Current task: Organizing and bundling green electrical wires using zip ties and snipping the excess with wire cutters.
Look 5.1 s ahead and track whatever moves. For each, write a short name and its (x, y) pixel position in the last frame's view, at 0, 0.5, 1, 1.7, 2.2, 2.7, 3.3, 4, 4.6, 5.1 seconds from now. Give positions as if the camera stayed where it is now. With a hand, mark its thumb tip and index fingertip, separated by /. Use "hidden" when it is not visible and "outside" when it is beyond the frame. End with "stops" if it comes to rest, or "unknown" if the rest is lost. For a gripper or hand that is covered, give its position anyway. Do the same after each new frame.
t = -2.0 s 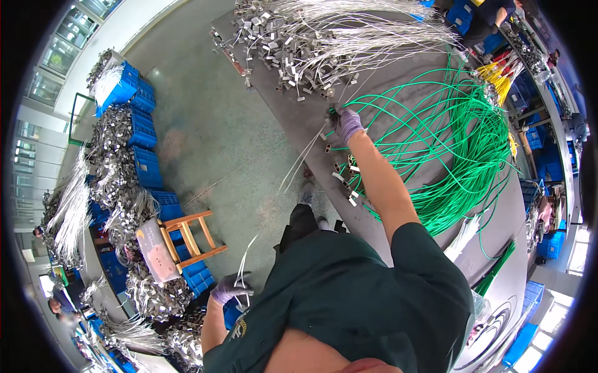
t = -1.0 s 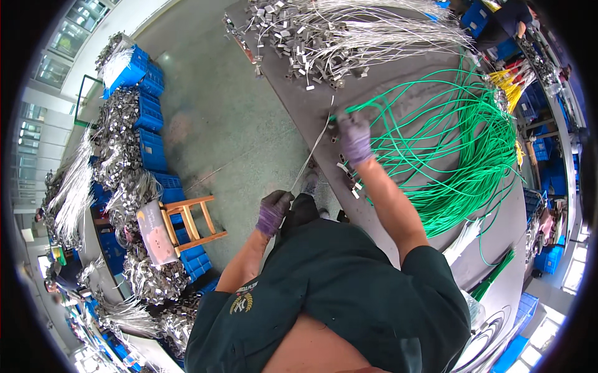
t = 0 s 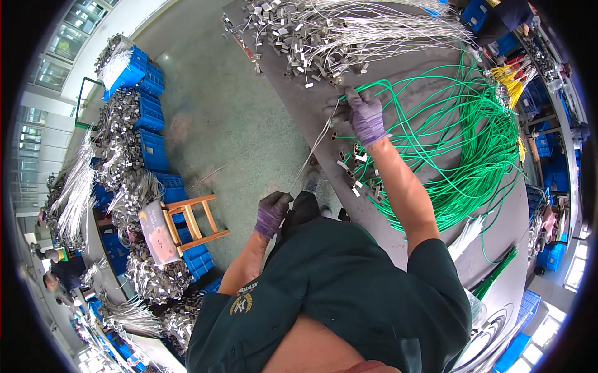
few silver wires with metal end clips: (310, 155) (312, 152) (302, 163) (308, 177) (308, 179) (305, 180) (303, 185) (298, 180) (306, 176) (300, 189)
few green wire sleeves: (398, 104) (400, 102) (393, 116) (389, 111) (393, 104) (391, 110) (389, 109) (388, 97) (401, 75) (390, 78)
right hand: (348, 88)/(340, 92) (345, 88)/(340, 95) (343, 108)/(338, 113) (347, 122)/(345, 126) (357, 113)/(349, 115) (349, 123)/(344, 119) (334, 142)/(328, 137) (330, 131)/(325, 135) (340, 128)/(340, 132) (316, 161)/(318, 160)

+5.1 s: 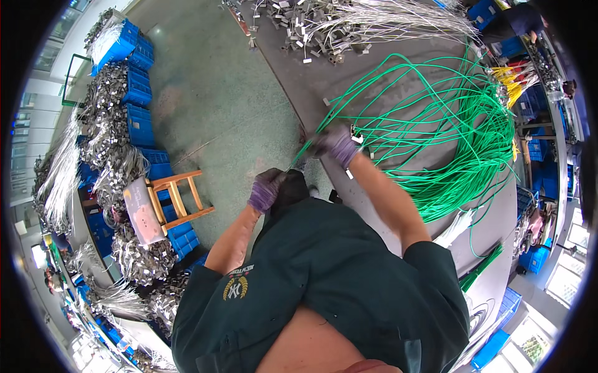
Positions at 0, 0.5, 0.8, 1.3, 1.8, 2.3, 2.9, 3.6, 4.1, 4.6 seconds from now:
few silver wires with metal end clips: (292, 168) (284, 173) (295, 151) (302, 150) (312, 146) (325, 147) (315, 155) (325, 134) (320, 133) (321, 122)
few green wire sleeves: (397, 61) (396, 62) (398, 42) (411, 60) (418, 92) (413, 96) (410, 84) (409, 82) (414, 85) (408, 76)
left hand: (284, 178)/(285, 178) (283, 176)/(284, 180) (273, 182)/(277, 184) (280, 179)/(284, 183) (299, 162)/(295, 170) (323, 155)/(320, 159) (319, 158)/(320, 151) (318, 138)/(319, 134) (319, 136)/(310, 132) (318, 128)/(312, 129)
right hand: (311, 139)/(312, 139) (309, 144)/(309, 144) (355, 84)/(357, 91) (361, 102)/(365, 110) (368, 119)/(366, 122) (357, 126)/(359, 130) (347, 120)/(350, 128) (354, 111)/(350, 117) (349, 114)/(346, 116) (344, 111)/(339, 107)

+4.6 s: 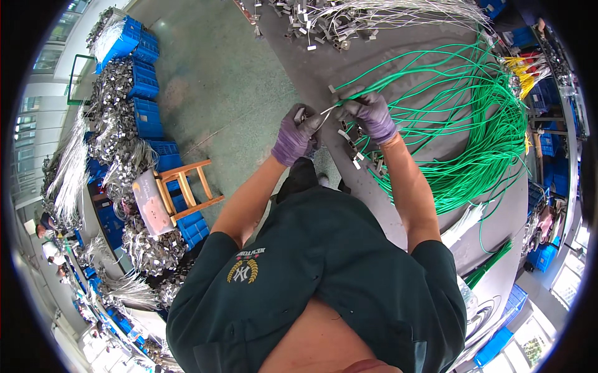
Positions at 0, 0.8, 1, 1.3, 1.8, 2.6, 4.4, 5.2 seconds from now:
few silver wires with metal end clips: (324, 112) (321, 115) (324, 114) (324, 123) (332, 122) (323, 118) hidden hidden
few green wire sleeves: (414, 62) (410, 60) (412, 58) (408, 59) (411, 46) (412, 56) (411, 58) (406, 67)
left hand: (320, 117)/(315, 119) (319, 123)/(310, 117) (324, 121)/(310, 117) (334, 131)/(315, 123) (331, 140)/(333, 121) (314, 119)/(318, 122) (343, 73)/(346, 80) (389, 81)/(384, 81)
right hand: (348, 99)/(342, 96) (346, 103)/(346, 104) (356, 100)/(351, 99) (337, 112)/(337, 121) (339, 105)/(340, 109) (339, 95)/(338, 99) (351, 82)/(350, 92) (442, 163)/(446, 172)

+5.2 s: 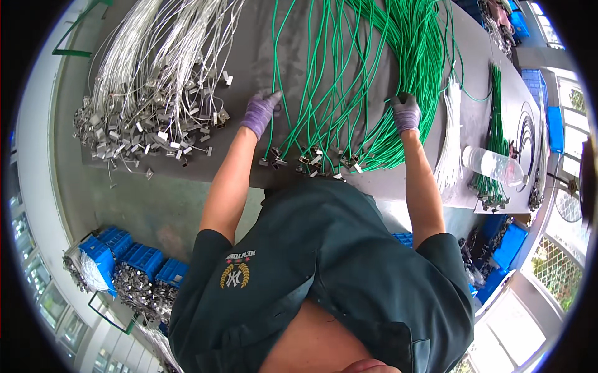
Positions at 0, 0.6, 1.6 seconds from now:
bundle of green wires with metal clips: (332, 79) (329, 81) (314, 48)
left hand: (282, 92)/(279, 93) (297, 96)/(296, 97) (297, 114)/(289, 108)
right hand: (391, 94)/(401, 94) (351, 112)/(365, 106) (309, 109)/(307, 104)

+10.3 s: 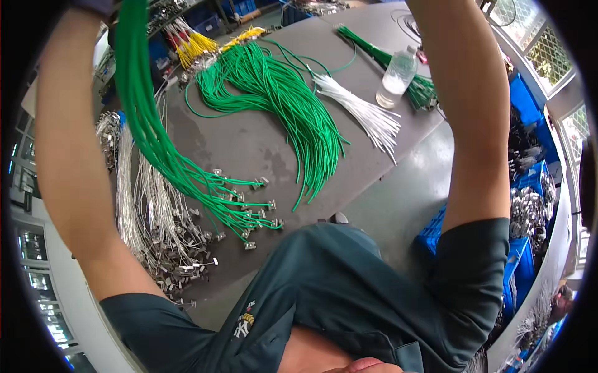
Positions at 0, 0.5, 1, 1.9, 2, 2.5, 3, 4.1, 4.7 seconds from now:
bundle of green wires with metal clips: hidden hidden (139, 85) (120, 39) (118, 42) (132, 35) (95, 25) (86, 37) (99, 32)
white zip tie: hidden (383, 152) (392, 64) hidden hidden hidden hidden hidden hidden

